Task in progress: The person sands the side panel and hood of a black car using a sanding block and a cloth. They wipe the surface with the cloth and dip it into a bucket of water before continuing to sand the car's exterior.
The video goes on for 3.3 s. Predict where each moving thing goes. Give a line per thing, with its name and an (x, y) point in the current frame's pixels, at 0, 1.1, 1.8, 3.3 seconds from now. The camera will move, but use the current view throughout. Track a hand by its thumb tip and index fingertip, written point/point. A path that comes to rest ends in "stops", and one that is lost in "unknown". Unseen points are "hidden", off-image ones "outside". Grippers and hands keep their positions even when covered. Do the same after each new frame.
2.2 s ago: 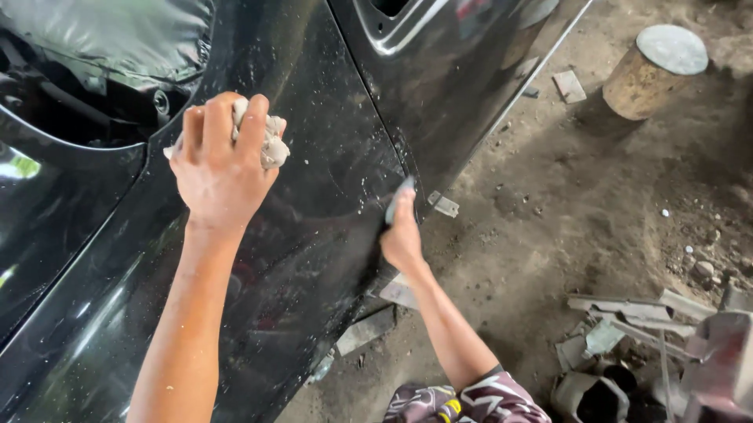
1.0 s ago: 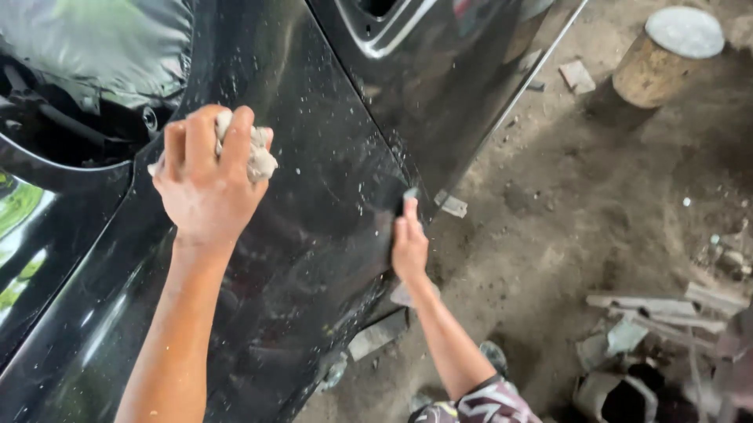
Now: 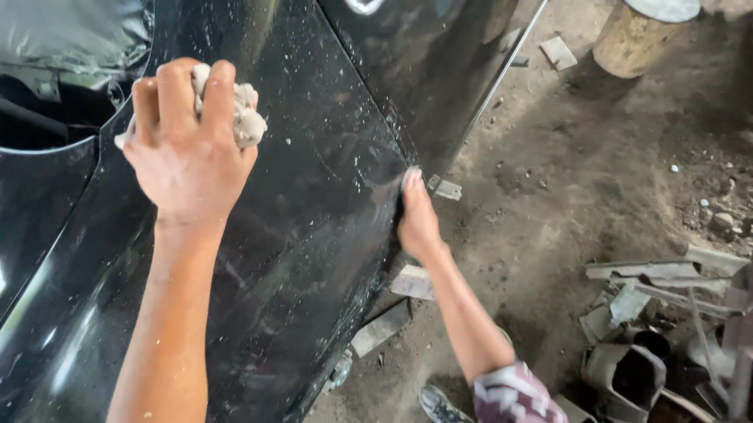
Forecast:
crumpled off-white cloth: (228, 109) (227, 100) (234, 80) (217, 70)
small grey sanding block: (411, 179) (398, 246) (422, 215) (407, 262)
left hand: (222, 106)/(221, 77) (238, 104)/(228, 82) (237, 102)/(229, 73) (228, 86)/(214, 77)
right hand: (410, 216)/(410, 175) (405, 273)/(404, 230) (423, 233)/(420, 204) (420, 260)/(400, 253)

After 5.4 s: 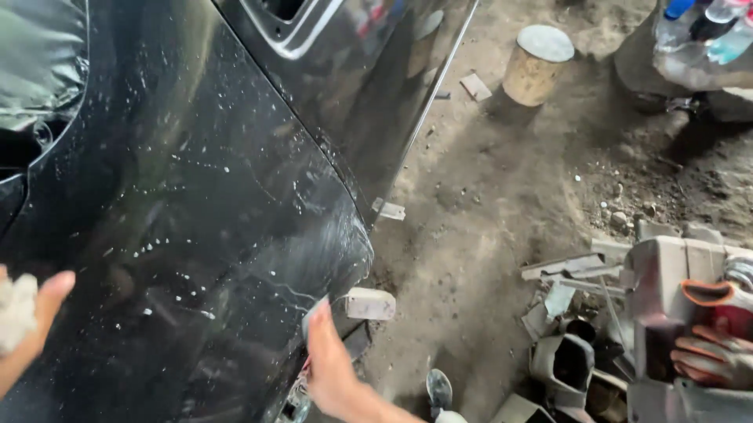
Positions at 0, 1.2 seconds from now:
crumpled off-white cloth: (14, 311) (13, 374)
small grey sanding block: (314, 317) (303, 380)
left hand: (64, 287)/(25, 319) (59, 381)/outside
right hand: (316, 321)/(310, 282) (311, 382)/(319, 354)

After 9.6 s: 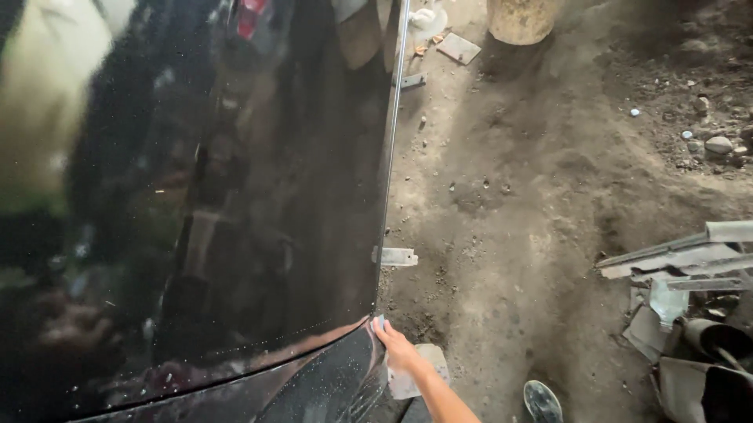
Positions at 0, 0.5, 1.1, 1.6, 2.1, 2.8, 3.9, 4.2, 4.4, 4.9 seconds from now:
crumpled off-white cloth: hidden hidden outside (258, 380) (248, 402) outside outside outside outside outside
small grey sanding block: (379, 324) (365, 328) (342, 343) (324, 359) (313, 366) (330, 355) (343, 352) (338, 368) (372, 324) (368, 322)
right hand: (394, 358)/(372, 319) (380, 354)/(360, 328) (347, 374)/(332, 349) (347, 397)/(333, 359) (333, 405)/(315, 363) (349, 390)/(327, 354) (355, 372)/(339, 352) (364, 382)/(340, 355) (386, 346)/(366, 322) (388, 351)/(365, 323)

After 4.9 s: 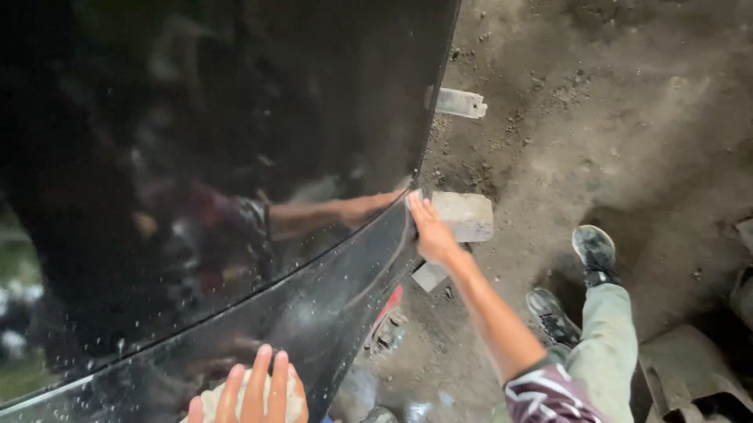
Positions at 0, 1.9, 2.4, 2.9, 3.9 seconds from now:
crumpled off-white cloth: (247, 402) hidden (259, 377) (227, 367) (226, 383)
small grey sanding block: (414, 200) (426, 226) (434, 224) (434, 216) (351, 321)
right hand: (425, 238)/(411, 200) (444, 255)/(423, 218) (435, 244)/(426, 220) (433, 254)/(434, 211) (368, 334)/(360, 301)

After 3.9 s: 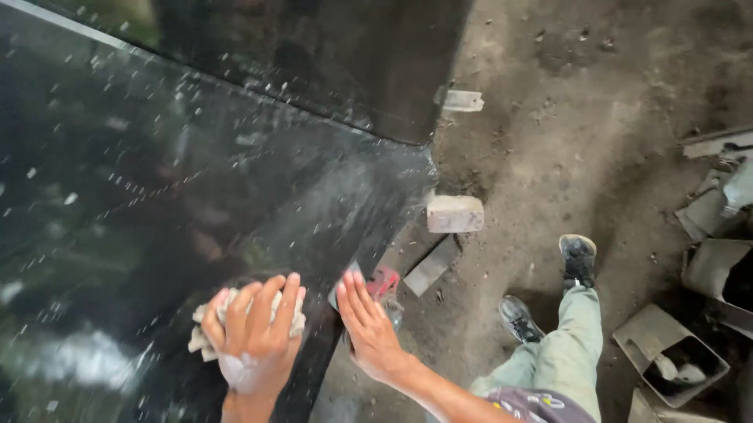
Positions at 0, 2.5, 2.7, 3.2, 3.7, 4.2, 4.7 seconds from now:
crumpled off-white cloth: (241, 320) hidden (282, 339) (290, 339) (288, 342) (280, 331) (308, 298)
small grey sanding block: (346, 286) (419, 233) (429, 219) (401, 223) (415, 231) (346, 274) (372, 249)
right hand: (362, 299)/(353, 264) (414, 265)/(424, 227) (419, 253)/(427, 219) (410, 231)/(409, 211) (417, 256)/(423, 216) (370, 283)/(367, 251) (375, 273)/(375, 244)

